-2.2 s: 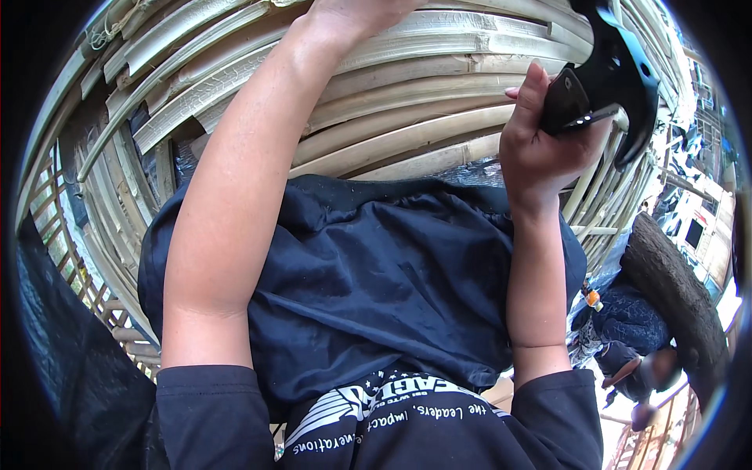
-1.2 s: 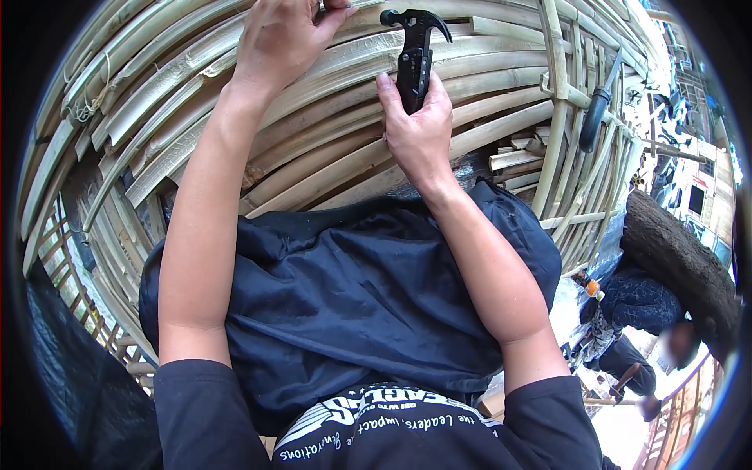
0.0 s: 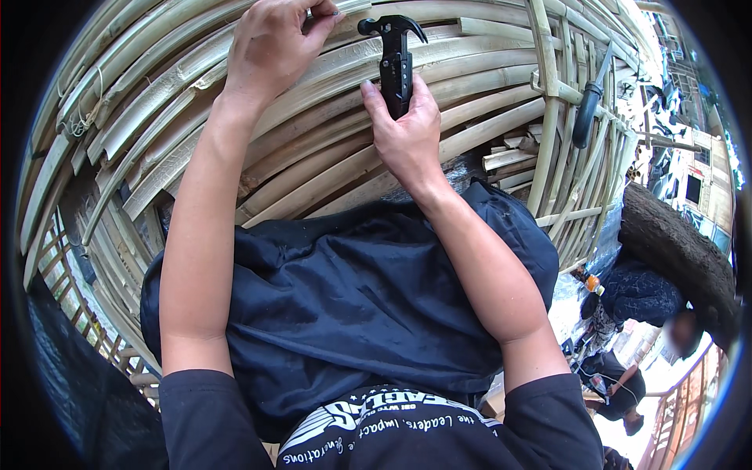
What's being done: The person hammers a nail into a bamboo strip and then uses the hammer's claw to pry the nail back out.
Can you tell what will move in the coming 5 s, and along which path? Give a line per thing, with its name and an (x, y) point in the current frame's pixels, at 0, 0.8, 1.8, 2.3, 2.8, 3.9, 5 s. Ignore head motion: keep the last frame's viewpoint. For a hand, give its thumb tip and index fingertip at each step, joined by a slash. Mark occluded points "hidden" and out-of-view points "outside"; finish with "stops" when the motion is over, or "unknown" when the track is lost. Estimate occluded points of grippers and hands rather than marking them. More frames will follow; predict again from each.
black multi-tool claw hammer: (396, 66) (394, 67) (392, 69) (391, 69) hidden (391, 69) (424, 65)
left hand: (333, 12)/(320, 16) (336, 13)/(321, 18) (338, 14)/(324, 11) (339, 14)/(325, 11) (339, 12)/(323, 9) (353, 17)/(328, 8) (339, 24)/(328, 22)

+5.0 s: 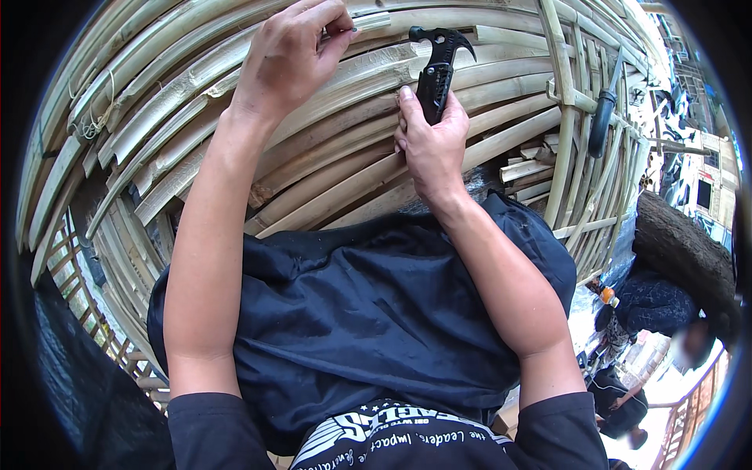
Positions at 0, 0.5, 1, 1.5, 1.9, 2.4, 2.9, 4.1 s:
right hand: (400, 89)/(409, 103) (397, 90)/(404, 102) (395, 91)/(402, 102) (392, 93)/(402, 101) (390, 95)/(402, 101) (395, 91)/(403, 100) (420, 81)/(415, 82) (483, 60)/(420, 73)

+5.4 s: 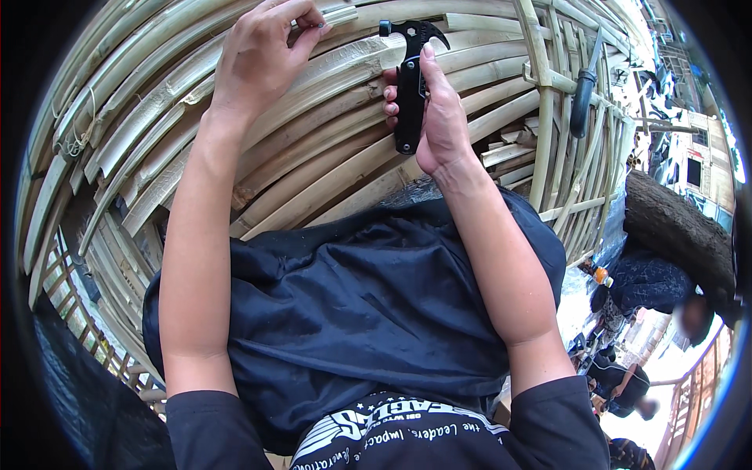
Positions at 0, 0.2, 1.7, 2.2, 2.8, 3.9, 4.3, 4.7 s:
black multi-tool claw hammer: (411, 80) (413, 81) (398, 66) (435, 53) (381, 56) (362, 67) (383, 50) (415, 55)
right hand: (429, 47)/(385, 76) (430, 47)/(386, 77) (397, 86)/(408, 81) (430, 71)/(438, 68) (376, 81)/(388, 41) (366, 88)/(389, 50) (368, 83)/(391, 48) (370, 80)/(391, 43)

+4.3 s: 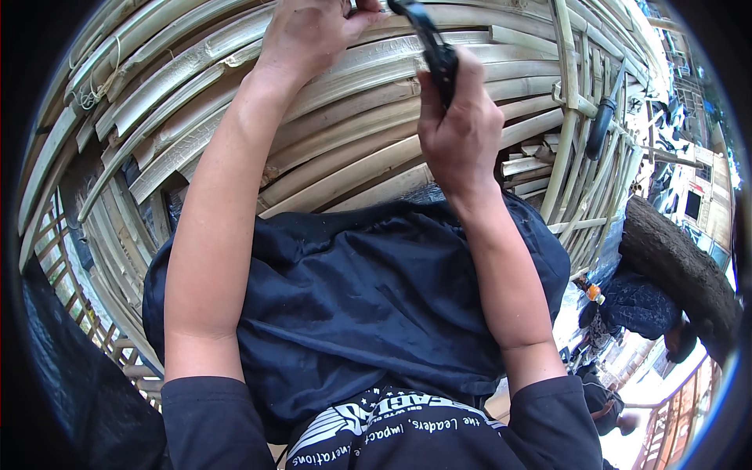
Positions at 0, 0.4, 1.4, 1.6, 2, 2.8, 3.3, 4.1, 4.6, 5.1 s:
black multi-tool claw hammer: (437, 49) (467, 60) (420, 56) (418, 57) (474, 59) (443, 63) (465, 63) (430, 61) (467, 62) (454, 57)

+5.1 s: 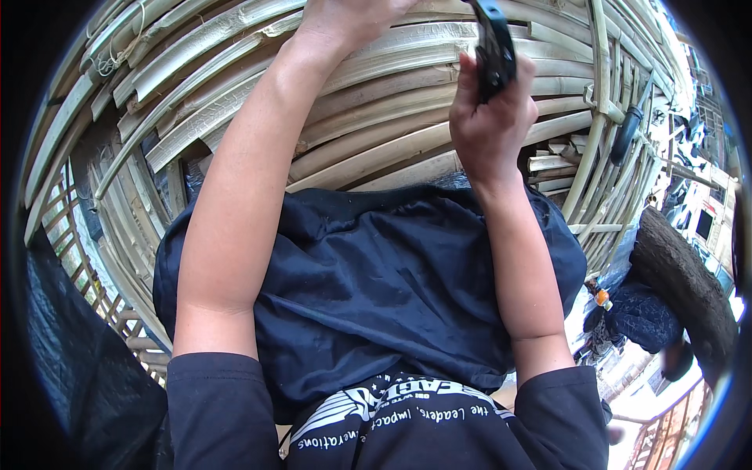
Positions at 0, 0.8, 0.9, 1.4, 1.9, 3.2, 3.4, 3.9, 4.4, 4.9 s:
black multi-tool claw hammer: (493, 49) (530, 49) (537, 43) (519, 42) (485, 45) (471, 59) (464, 53) (487, 55) (485, 66) (499, 73)
left hand: outside outside outside (421, 9)/(412, 2) (435, 7)/outside (424, 0)/outside outside outside outside outside
right hand: (448, 60)/(475, 47) (483, 46)/(507, 52) (492, 44)/(508, 53) (487, 39)/(494, 54) (453, 50)/(480, 42) (449, 73)/(476, 53) (447, 64)/(472, 47) (457, 60)/(490, 50) (451, 71)/(481, 57) (447, 69)/(475, 56)

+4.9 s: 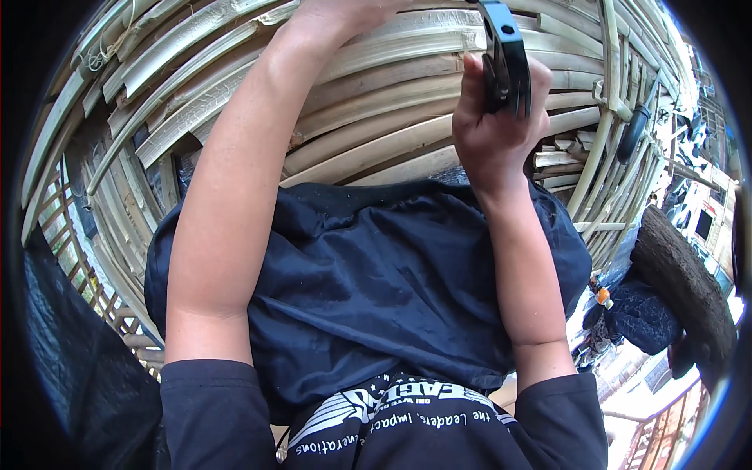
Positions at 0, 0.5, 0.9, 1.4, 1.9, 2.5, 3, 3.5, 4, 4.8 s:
black multi-tool claw hammer: (505, 61) (531, 57) (482, 54) (540, 73) (489, 41) (535, 62) (539, 58) (527, 51) (503, 40) (532, 53)
right hand: (449, 56)/(479, 43) (460, 48)/(495, 38) (447, 57)/(482, 42) (456, 51)/(493, 40) (453, 49)/(483, 40) (465, 54)/(495, 48) (463, 49)/(499, 42) (464, 46)/(495, 42) (451, 50)/(482, 39) (476, 52)/(508, 43)

